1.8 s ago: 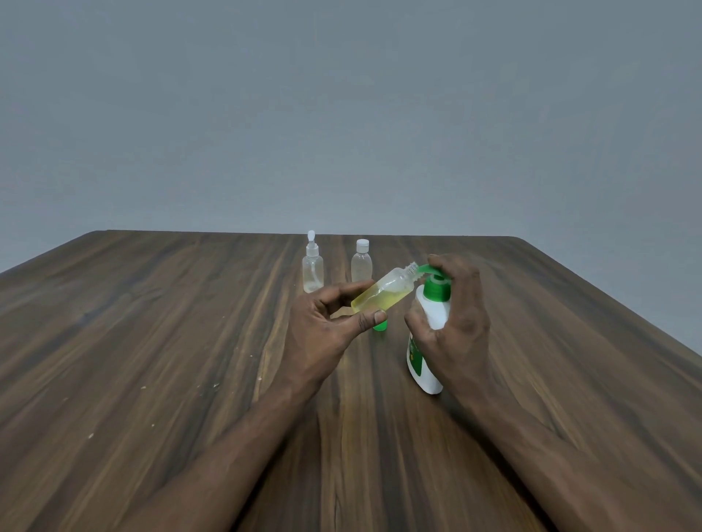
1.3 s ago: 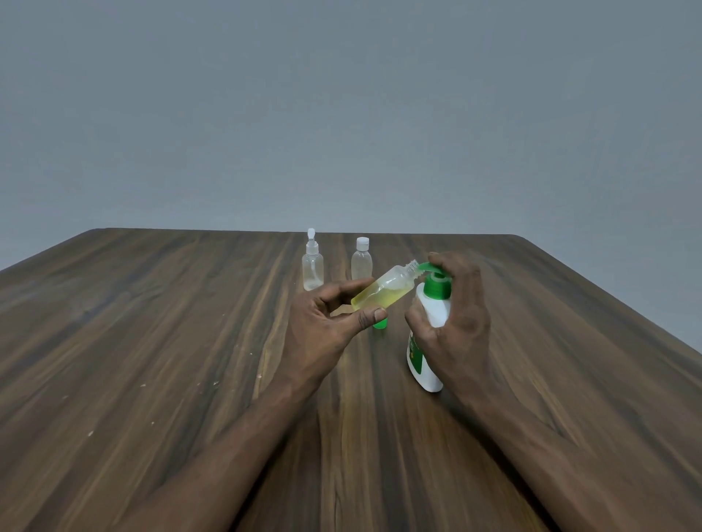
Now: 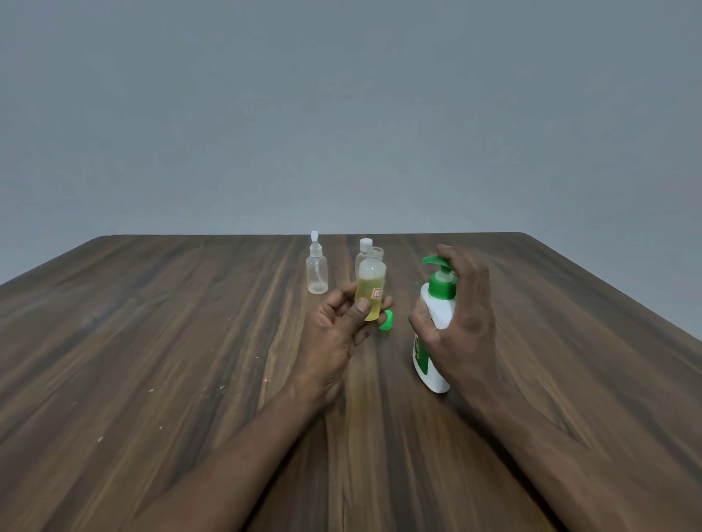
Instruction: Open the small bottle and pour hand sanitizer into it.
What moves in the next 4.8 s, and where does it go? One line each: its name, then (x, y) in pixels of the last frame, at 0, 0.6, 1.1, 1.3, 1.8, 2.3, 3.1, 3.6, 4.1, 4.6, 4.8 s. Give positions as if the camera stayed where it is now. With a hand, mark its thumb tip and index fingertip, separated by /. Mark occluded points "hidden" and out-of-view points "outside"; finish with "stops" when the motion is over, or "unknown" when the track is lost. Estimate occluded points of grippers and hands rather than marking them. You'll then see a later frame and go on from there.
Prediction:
small clear cylindrical bottle with sticker: (371, 286) (376, 283) (387, 289) (388, 290) (388, 290) (388, 291) (388, 290) (389, 291) (390, 291) (384, 290) (366, 279)
left hand: (368, 300)/(371, 286) (379, 305)/(363, 279) (382, 310)/(372, 284) (384, 311)/(374, 283) (385, 310)/(377, 282) (387, 313)/(378, 284) (388, 310)/(380, 282) (385, 312)/(380, 285) (388, 312)/(379, 285) (380, 306)/(376, 283) (362, 299)/(368, 280)

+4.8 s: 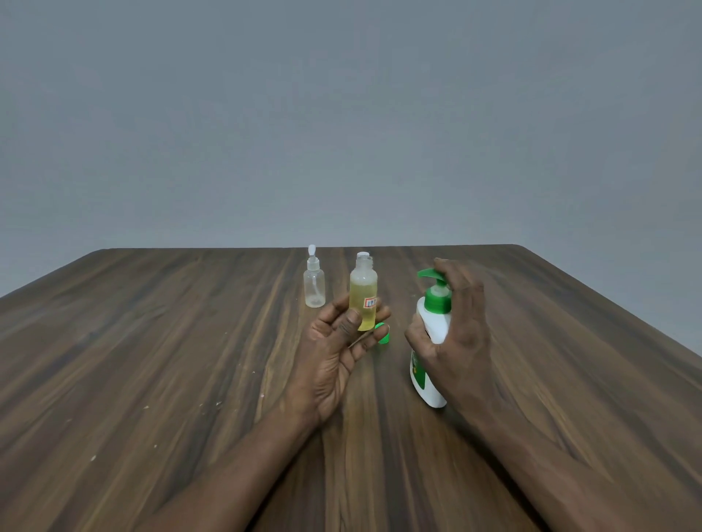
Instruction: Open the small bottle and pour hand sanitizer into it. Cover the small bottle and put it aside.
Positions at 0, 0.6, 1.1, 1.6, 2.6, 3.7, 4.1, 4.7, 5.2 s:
small clear cylindrical bottle with sticker: (363, 294) (361, 298) (345, 298) (353, 303) (347, 333) (337, 340) stops
white sanitizer bottle with green pump: (432, 344) (433, 345) (473, 317) (497, 316) (485, 317) stops
green bottle cap: (384, 337) (384, 337) (384, 337) (384, 337) (381, 326) (339, 315) (342, 310) stops
left hand: (359, 314)/(365, 294) (363, 318)/(358, 297) (352, 317)/(348, 295) (356, 321)/(352, 300) (356, 349)/(347, 330) (356, 352)/(345, 337) stops
right hand: (417, 318)/(436, 265) (413, 321)/(458, 266) (453, 304)/(489, 265) (477, 306)/(511, 265) (385, 325)/(374, 316) (332, 307)/(357, 303) (320, 277)/(366, 299) (341, 308)/(341, 301) (342, 309)/(337, 301)

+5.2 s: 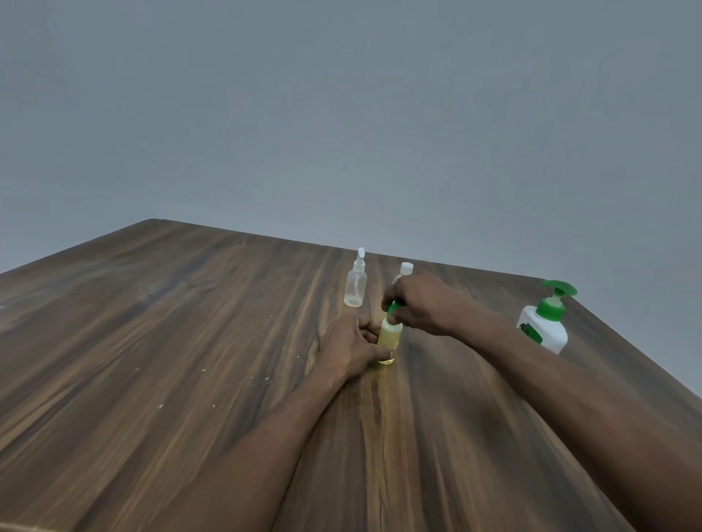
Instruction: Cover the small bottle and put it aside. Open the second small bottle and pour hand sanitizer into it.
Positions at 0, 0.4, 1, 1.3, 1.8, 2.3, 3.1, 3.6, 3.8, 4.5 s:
small clear cylindrical bottle with sticker: (388, 339) (414, 324) (448, 296) (447, 296) (456, 298) stops
green bottle cap: (393, 312) (419, 300) (436, 290) (444, 285) (457, 278) (457, 278) (457, 278) (457, 278) (457, 278) hidden
small clear oval bottle: (399, 280) (399, 280) (399, 280) (399, 280) (399, 280) (394, 296) (399, 344) (396, 347) (397, 345) (398, 341)
white bottle cap: (406, 269) (406, 269) (406, 269) (406, 269) (406, 269) (402, 273) (400, 315) (395, 311) (399, 311) (427, 277)
left hand: (393, 355)/(385, 337) (415, 345)/(382, 313) (383, 329)/(377, 315) (384, 328)/(378, 315) (376, 324)/(376, 309) (388, 321)/(373, 315) (397, 345)/(397, 349) (395, 341)/(400, 345) (399, 343)/(404, 340) (402, 348)/(396, 349)
right hand: (389, 313)/(384, 305) (419, 301)/(412, 298) (461, 276)/(452, 275) (457, 279)/(452, 276) (445, 243)/(447, 248) (400, 278)/(411, 280) (401, 320)/(398, 323) (398, 311)/(391, 307) (402, 312)/(409, 313) (429, 280)/(419, 272)

